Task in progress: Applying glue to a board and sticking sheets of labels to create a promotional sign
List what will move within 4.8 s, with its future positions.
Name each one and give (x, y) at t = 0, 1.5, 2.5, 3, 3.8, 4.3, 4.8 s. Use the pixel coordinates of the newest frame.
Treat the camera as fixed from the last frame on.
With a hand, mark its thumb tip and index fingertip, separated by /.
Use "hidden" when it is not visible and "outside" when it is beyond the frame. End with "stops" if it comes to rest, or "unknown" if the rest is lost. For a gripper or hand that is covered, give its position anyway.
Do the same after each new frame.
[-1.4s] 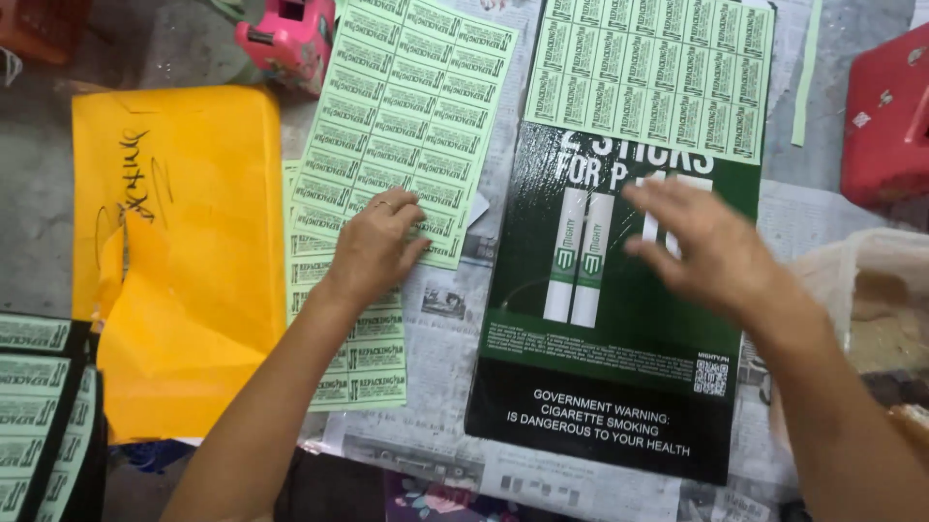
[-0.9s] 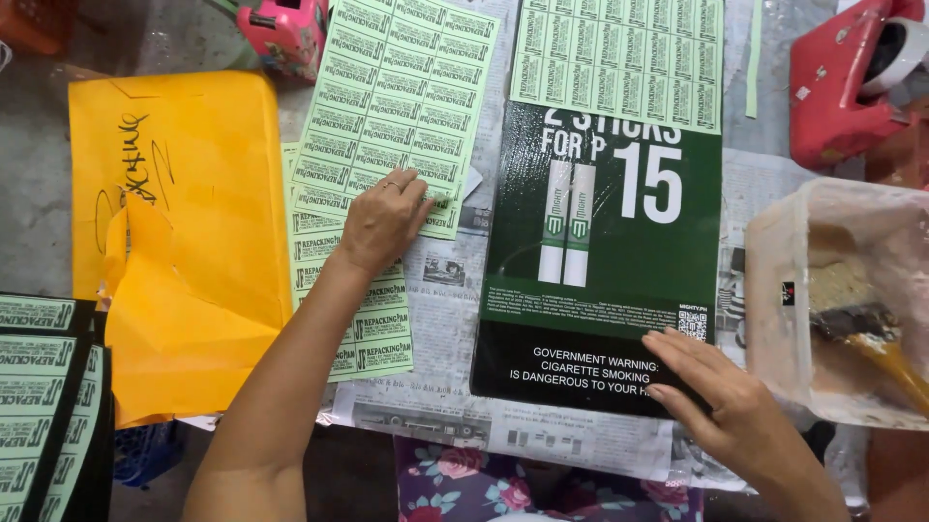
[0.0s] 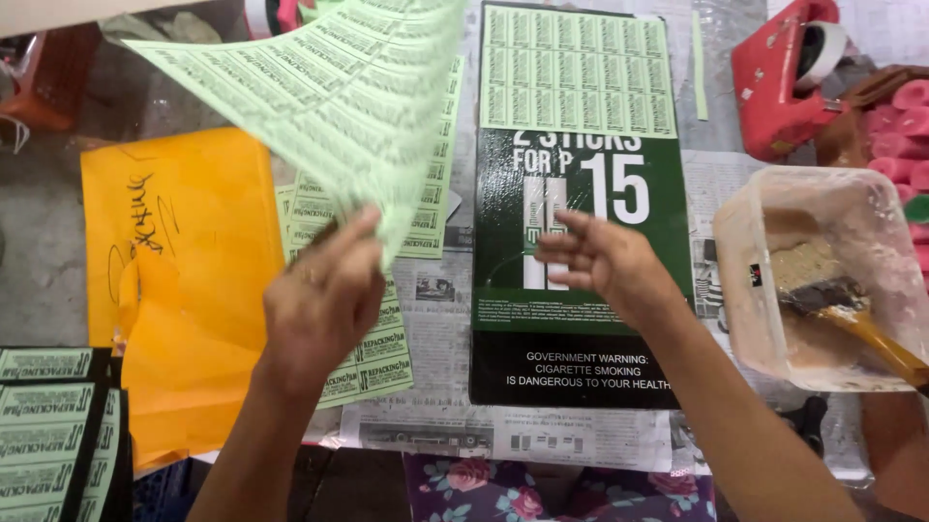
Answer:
large green label sheet: (348, 101) (585, 193) (584, 197) (585, 197) (584, 197) (586, 197) (583, 208)
left hand: (380, 256)/(383, 252) (515, 214)/(504, 207) (534, 202)/(509, 162) (534, 203)/(508, 159) (529, 206)/(507, 161) (504, 252)/(504, 204) (489, 270)/(495, 222)
right hand: (595, 217)/(556, 214) (639, 183)/(655, 142) (589, 186)/(614, 157) (586, 186)/(612, 156) (587, 186)/(612, 153) (569, 200)/(596, 166) (607, 262)/(617, 226)

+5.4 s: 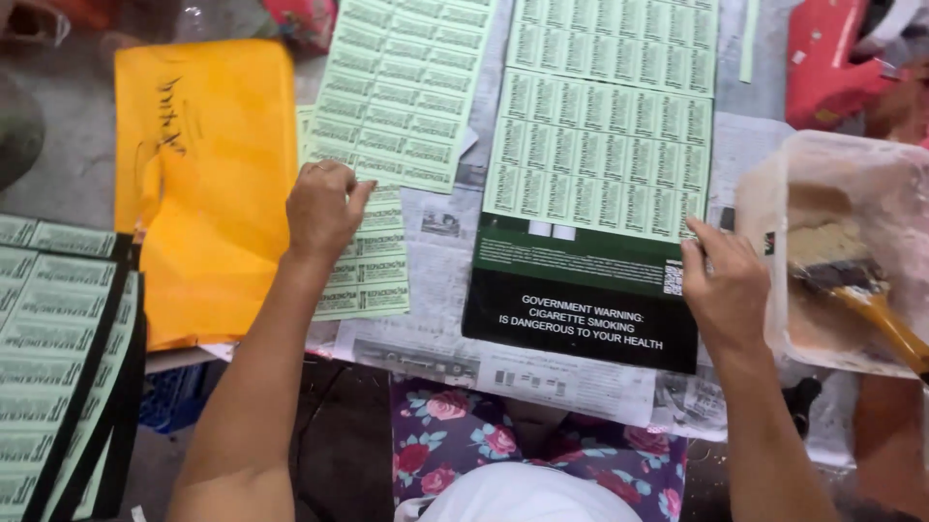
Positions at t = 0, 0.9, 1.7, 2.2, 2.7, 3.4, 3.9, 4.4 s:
narrow green label sheet: (363, 239) (363, 239) (363, 239) (359, 222) (351, 228) (502, 329) (597, 283) (594, 280)
left hand: (370, 184)/(353, 192) (382, 255)/(364, 234) (413, 315)/(404, 299) (396, 300)/(393, 301) (358, 258)/(355, 269) (300, 326)/(377, 305) (494, 277)/(484, 257) (509, 270)/(481, 216)
right hand: (687, 246)/(687, 219) (507, 361)/(493, 340) (499, 391)/(485, 374) (501, 389)/(483, 371) (387, 358)/(406, 274) (616, 345)/(614, 322) (693, 294)/(725, 256) (683, 286)/(714, 246)

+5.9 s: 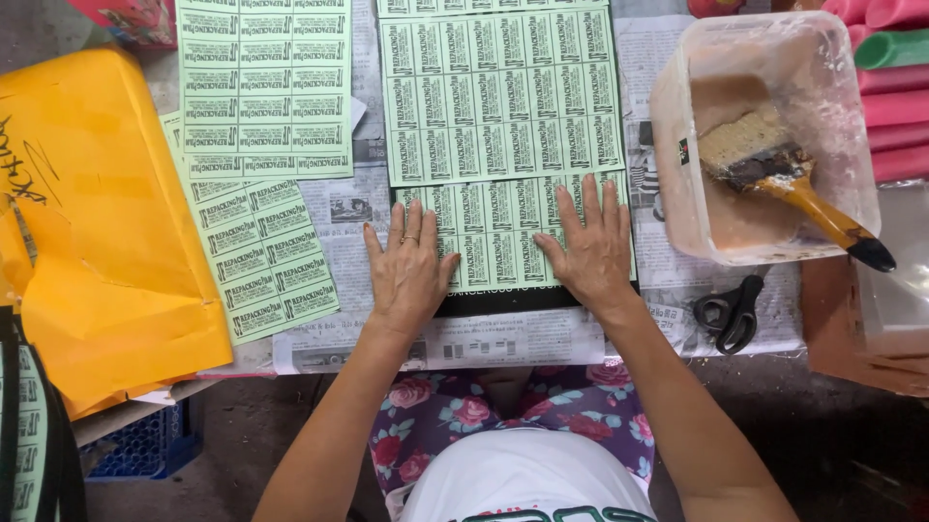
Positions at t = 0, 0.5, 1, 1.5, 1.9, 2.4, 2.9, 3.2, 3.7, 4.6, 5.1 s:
large green label sheet: (501, 94) (501, 94) (501, 94) (501, 94) (501, 94) (501, 94) (501, 94) (501, 94) (506, 98) outside hidden
narrow green label sheet: (511, 235) (511, 232) (513, 236) (513, 236) (513, 236) (513, 236) (510, 227) (513, 232) (519, 232) outside hidden
green cigarette promo board: (501, 84) (501, 84) (501, 84) (501, 84) (501, 84) (501, 84) (499, 93) (499, 90) (505, 80) outside hidden
left hand: (460, 255)/(431, 213) (456, 232)/(444, 190) (447, 225)/(436, 184) (433, 284)/(428, 236) (374, 262)/(364, 231) (362, 326)/(362, 304) (402, 243)/(415, 233) (383, 225)/(400, 219) (409, 127)/(401, 110) outside unknown
right hand: (535, 234)/(561, 190) (483, 221)/(500, 177) (591, 209)/(610, 176) (526, 278)/(517, 250) (519, 310)/(522, 277) (501, 306)/(499, 269) (515, 280)/(515, 231) (537, 267)/(535, 228) (586, 311)/(582, 320) (441, 372)/(423, 305) (703, 299)/(706, 244)

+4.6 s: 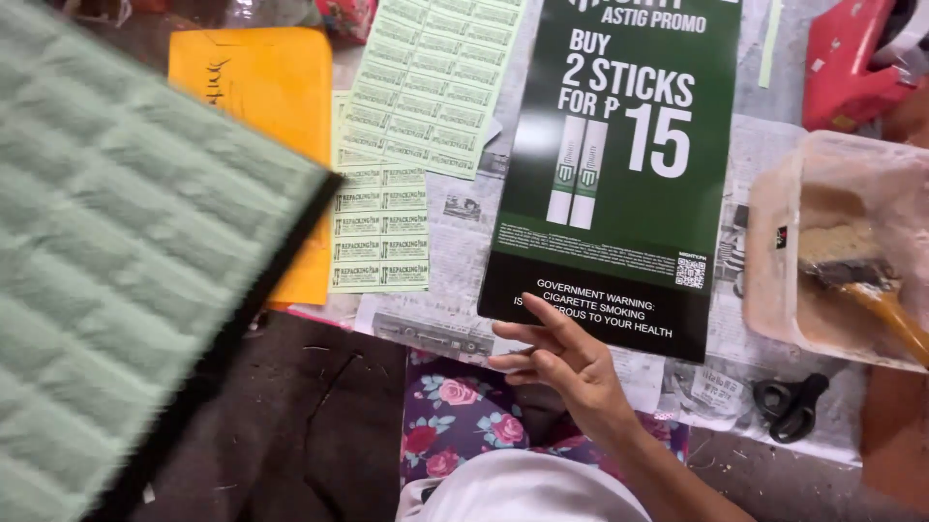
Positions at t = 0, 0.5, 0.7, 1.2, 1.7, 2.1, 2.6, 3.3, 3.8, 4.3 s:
yellow-handled glue brush: (859, 287) (859, 287) (859, 287) (853, 292) (850, 293) (880, 281) (836, 259) outside (801, 87) (630, 118)
right hand: (536, 354)/(528, 296) (786, 362)/(796, 316) outside (927, 394)/outside (889, 345)/(908, 333) outside (862, 295)/(844, 277) outside (853, 134)/(847, 92) (671, 138)/(668, 137)

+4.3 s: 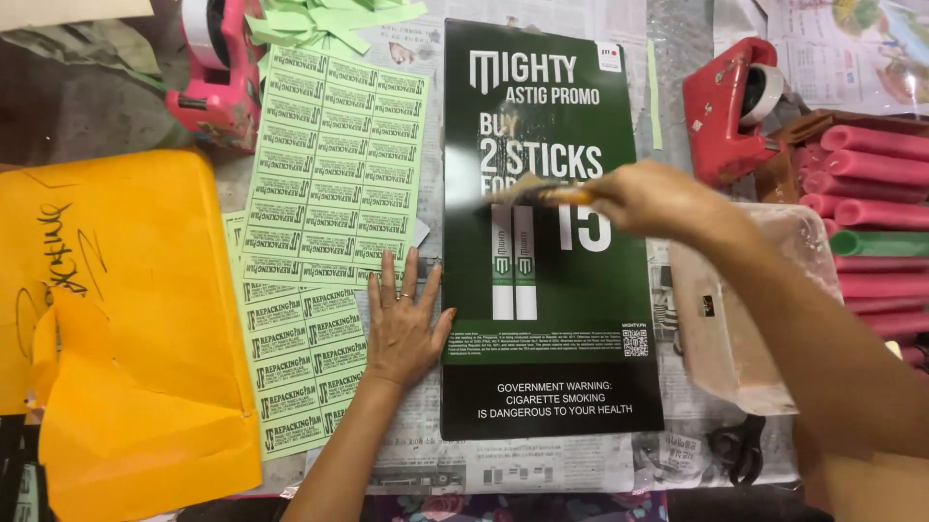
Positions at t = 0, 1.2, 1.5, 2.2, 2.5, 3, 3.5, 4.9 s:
yellow-handled glue brush: (552, 193) (506, 46) (491, 62) (518, 104) (512, 86) (563, 123) (518, 89) (587, 73)
right hand: (599, 222)/(593, 215) (545, 80)/(536, 87) (507, 98)/(500, 103) (545, 159)/(540, 122) (524, 119)/(524, 103) (590, 144)/(577, 153) (547, 129)/(538, 104) (600, 115)/(599, 96)

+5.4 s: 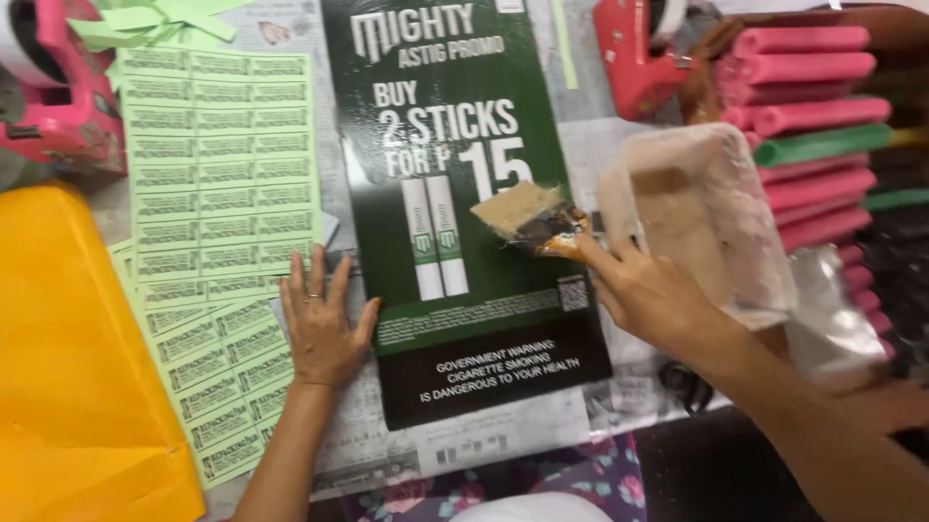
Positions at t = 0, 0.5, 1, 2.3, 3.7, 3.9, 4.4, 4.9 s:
yellow-handled glue brush: (555, 235) (676, 237) (764, 225) (397, 176) (559, 281) (562, 337) (501, 261) (448, 243)
left hand: (381, 301)/(349, 258) (384, 301)/(358, 292) (393, 397)/(382, 360) (411, 427)/(397, 393) (416, 425)/(397, 396) stops
right hand: (602, 284)/(573, 227) (696, 268)/(693, 255) (801, 265)/(782, 242) (408, 186)/(417, 220) (614, 344)/(577, 298) (594, 392)/(582, 350) (538, 318)/(518, 279) (490, 288)/(470, 258)

